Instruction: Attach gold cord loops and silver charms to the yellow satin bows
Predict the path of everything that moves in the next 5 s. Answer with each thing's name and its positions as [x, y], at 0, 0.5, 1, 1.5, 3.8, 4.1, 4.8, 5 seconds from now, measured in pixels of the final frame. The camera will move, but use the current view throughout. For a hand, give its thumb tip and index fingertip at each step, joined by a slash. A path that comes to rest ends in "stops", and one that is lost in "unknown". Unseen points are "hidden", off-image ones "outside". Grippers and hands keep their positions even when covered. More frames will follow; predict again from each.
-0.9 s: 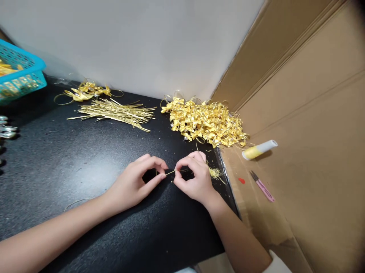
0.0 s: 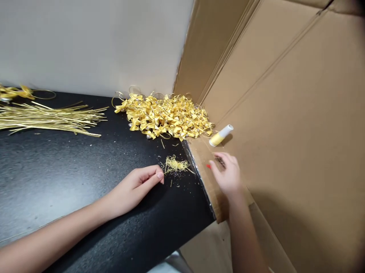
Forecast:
gold cord: [164, 175] [167, 174] [98, 202] [99, 201] [90, 232] [105, 207] [52, 222] [90, 202]
pink thread snips: [221, 162] [227, 165] [178, 186] [177, 186] [211, 176] stops
left hand: [164, 175]/[159, 187] [166, 174]/[165, 185] [168, 174]/[167, 186] [170, 178]/[168, 191] unknown
right hand: [210, 164]/[210, 159] [230, 165]/[228, 168] [187, 189]/[182, 200] [180, 185]/[174, 195] [121, 135]/[113, 142] [130, 124]/[129, 116] [66, 211]/[103, 220] [80, 223]/[115, 220]

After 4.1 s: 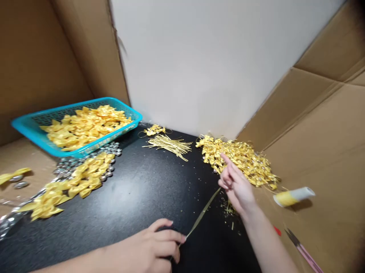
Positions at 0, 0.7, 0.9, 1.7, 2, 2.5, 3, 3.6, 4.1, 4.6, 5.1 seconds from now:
gold cord: [202, 212] [180, 206] [187, 204] [182, 204] [187, 203] [193, 199] [192, 201] hidden hidden hidden [188, 202]
yellow satin bow: hidden hidden hidden [139, 157] [190, 191] [188, 198] [188, 197] [186, 199] [185, 201] [185, 203] [183, 198]
left hand: outside [106, 154]/[105, 155] [112, 153]/[109, 156] [142, 157]/[137, 161] [190, 191]/[186, 189] [187, 201]/[190, 193] [186, 198]/[189, 193] [185, 198]/[189, 202] [186, 206]/[191, 200] [186, 208]/[191, 201] [185, 200]/[189, 196]
right hand: [225, 161]/[219, 155] [189, 203]/[199, 222] [182, 215]/[199, 228] [193, 200]/[200, 219] [199, 203]/[200, 218] [194, 204]/[192, 217] [192, 203]/[192, 218] [190, 208]/[189, 221] [190, 206]/[194, 222] [188, 207]/[189, 221] [189, 207]/[193, 222]

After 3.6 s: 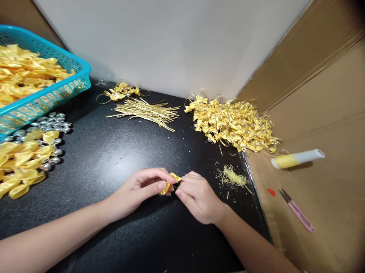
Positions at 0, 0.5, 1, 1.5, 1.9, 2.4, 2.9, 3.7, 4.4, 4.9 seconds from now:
gold cord: hidden hidden hidden [175, 183] [180, 178] [183, 177] [195, 174] stops
left hand: [168, 183]/[175, 185] [170, 191]/[177, 182] [170, 193]/[177, 184] [168, 185]/[173, 179] [167, 184]/[164, 184] [166, 185]/[171, 182] [164, 186]/[170, 169] [165, 191]/[174, 173] [170, 195]/[178, 177] [171, 190]/[176, 176]
right hand: [177, 191]/[178, 202] [177, 189]/[184, 203] [175, 191]/[178, 202] [176, 190]/[183, 203] [183, 188]/[190, 204] [187, 185]/[191, 201] [176, 191]/[181, 205] [175, 190]/[177, 204] [172, 193]/[164, 201] [172, 188]/[166, 197]

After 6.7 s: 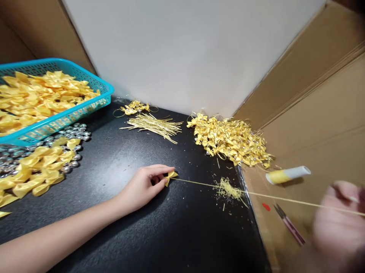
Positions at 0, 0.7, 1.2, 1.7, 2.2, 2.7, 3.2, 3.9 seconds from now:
gold cord: [257, 194] [199, 169] [174, 181] [172, 180] [165, 172] [166, 169] [160, 166] [179, 174]
yellow satin bow: [171, 177] [152, 156] [142, 153] [142, 153] [142, 153] [142, 153] [142, 153] hidden
silver bell charm: hidden hidden hidden hidden [112, 141] [176, 181] [178, 191] [183, 182]
left hand: [169, 180]/[176, 172] [152, 157]/[159, 153] [106, 142]/[107, 136] [83, 137]/[74, 147] [115, 142]/[114, 144] [177, 180]/[175, 183] [179, 192]/[181, 181] [186, 151]/[181, 151]

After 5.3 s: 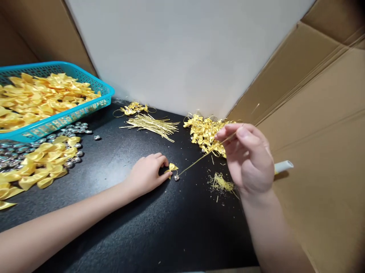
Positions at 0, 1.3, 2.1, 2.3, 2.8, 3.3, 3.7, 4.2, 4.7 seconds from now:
gold cord: [206, 154] [174, 175] [176, 174] [176, 174] [176, 174] [195, 173] [196, 174] [197, 174] [187, 178]
left hand: [171, 172]/[166, 171] [173, 168]/[170, 163] [172, 171]/[169, 169] [172, 170]/[168, 169] [170, 170]/[168, 171] [168, 171]/[168, 175] [169, 172]/[168, 175] [169, 172]/[169, 171] [169, 174]/[171, 176]
right hand: [240, 126]/[223, 131] [177, 174]/[178, 183] [177, 176]/[179, 186] [177, 176]/[178, 186] [177, 177]/[179, 186] [175, 177]/[176, 188] [174, 178]/[171, 187] [175, 176]/[170, 183] [176, 174]/[176, 176]

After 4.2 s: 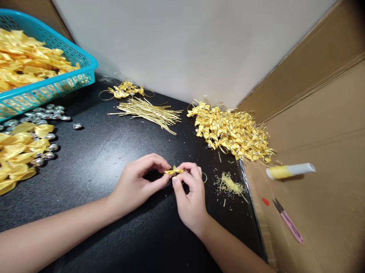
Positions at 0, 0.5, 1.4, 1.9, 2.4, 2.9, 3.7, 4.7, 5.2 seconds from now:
gold cord: [204, 177] [192, 182] [228, 168] [244, 155] [209, 150] [197, 153] [188, 140] [189, 142] [188, 143]
yellow satin bow: [174, 171] [176, 171] [176, 171] [177, 180] [167, 167] [172, 171] [168, 162] [169, 171] [174, 173]
silver bell charm: hidden [176, 176] [177, 178] [177, 185] [165, 168] [171, 170] [168, 167] hidden hidden
left hand: [170, 173]/[170, 173] [170, 176]/[173, 180] [171, 173]/[171, 178] [177, 183]/[178, 182] [170, 166]/[170, 166] [173, 171]/[171, 172] [169, 163]/[167, 167] [171, 177]/[169, 167] [172, 177]/[167, 179]
right hand: [177, 178]/[171, 187] [179, 177]/[179, 178] [316, 145]/[318, 152] [351, 110]/outside [264, 116]/[274, 121] [237, 101]/[244, 96] [172, 168]/[166, 165] [173, 168]/[173, 166] [164, 172]/[162, 169]

